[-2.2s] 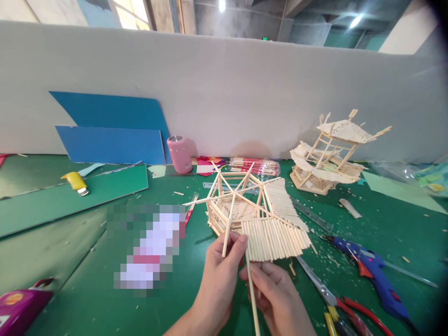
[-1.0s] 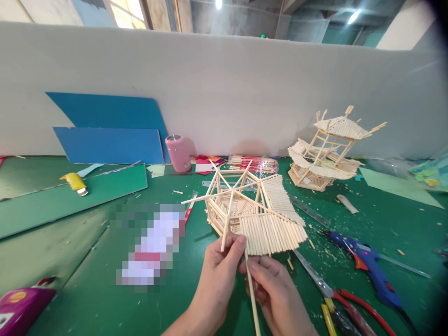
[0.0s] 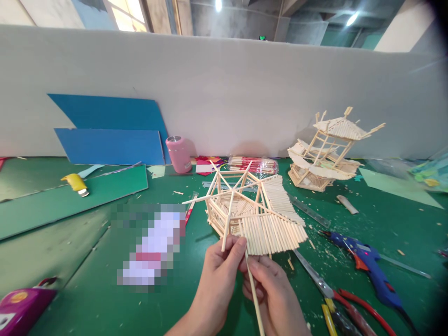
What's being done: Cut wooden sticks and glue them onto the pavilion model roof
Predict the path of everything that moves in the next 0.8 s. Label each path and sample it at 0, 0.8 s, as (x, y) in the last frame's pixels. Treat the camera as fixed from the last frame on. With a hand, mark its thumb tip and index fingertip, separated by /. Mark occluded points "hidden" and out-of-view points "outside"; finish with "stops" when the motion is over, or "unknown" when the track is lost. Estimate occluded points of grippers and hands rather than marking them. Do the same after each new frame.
long wooden stick: (253, 285) (266, 323)
left hand: (247, 238)/(242, 264) (269, 310)/(273, 335)
right hand: (249, 259)/(244, 274) (265, 308)/(259, 324)

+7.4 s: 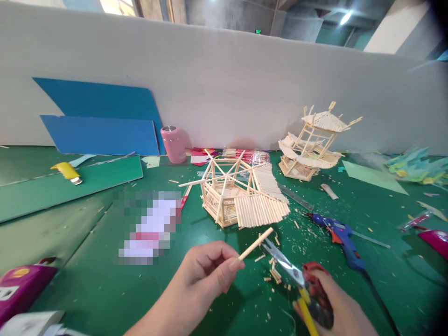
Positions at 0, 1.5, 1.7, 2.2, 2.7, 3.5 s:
long wooden stick: (237, 261) (214, 270) (214, 270) (209, 279) (210, 242) (212, 238)
short wooden stick piece: hidden hidden hidden hidden (263, 254) (252, 259)
scissors with red and yellow handles: (302, 282) (304, 262) (304, 262) (304, 262) (304, 262) (303, 258)
left hand: (241, 258)/(243, 275) (226, 271)/(233, 282) (226, 268)/(233, 279) (241, 292)/(239, 308) (231, 251)/(237, 256) (259, 256)/(262, 267)
right hand: (297, 303)/(298, 278) (246, 264)/(244, 275) (246, 263)/(242, 273) (255, 324)/outside (262, 246)/(251, 250) (298, 262)/(292, 251)

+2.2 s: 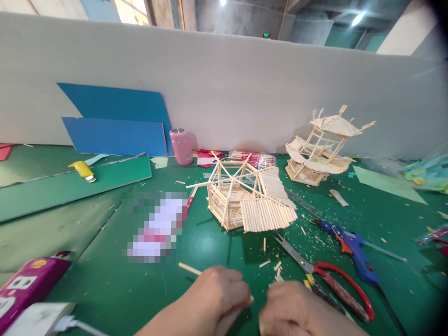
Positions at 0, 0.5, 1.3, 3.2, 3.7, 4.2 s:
long wooden stick: (214, 281) (215, 244) (218, 240) stops
short wooden stick piece: hidden (269, 260) (258, 264) (246, 258) (247, 261) (241, 262)
scissors with red and yellow handles: (311, 271) (311, 271) (311, 267) (291, 297) (305, 283) (317, 271)
left hand: (246, 297)/(243, 313) (236, 254)/(242, 260) (265, 262)/(268, 273) (254, 260)/(263, 268) (255, 263)/(263, 279) (255, 264)/(256, 271)
right hand: (260, 331)/outside (268, 251)/(256, 255) (305, 270)/(299, 258) outside/(294, 291) unknown

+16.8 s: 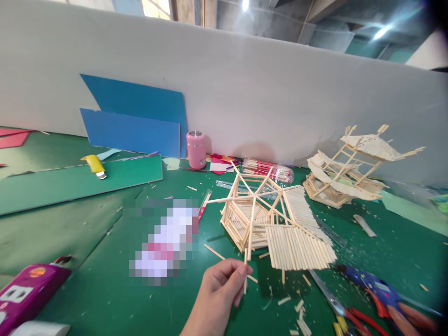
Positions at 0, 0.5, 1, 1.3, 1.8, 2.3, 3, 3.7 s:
short wooden stick piece: (246, 271) (257, 287) (258, 270) (263, 261) (266, 251) (266, 247) stops
left hand: (250, 265)/(253, 278) (259, 279)/(266, 292) (260, 266)/(259, 279) (268, 257)/(262, 271) (271, 246)/(263, 259) (269, 241)/(264, 253) stops

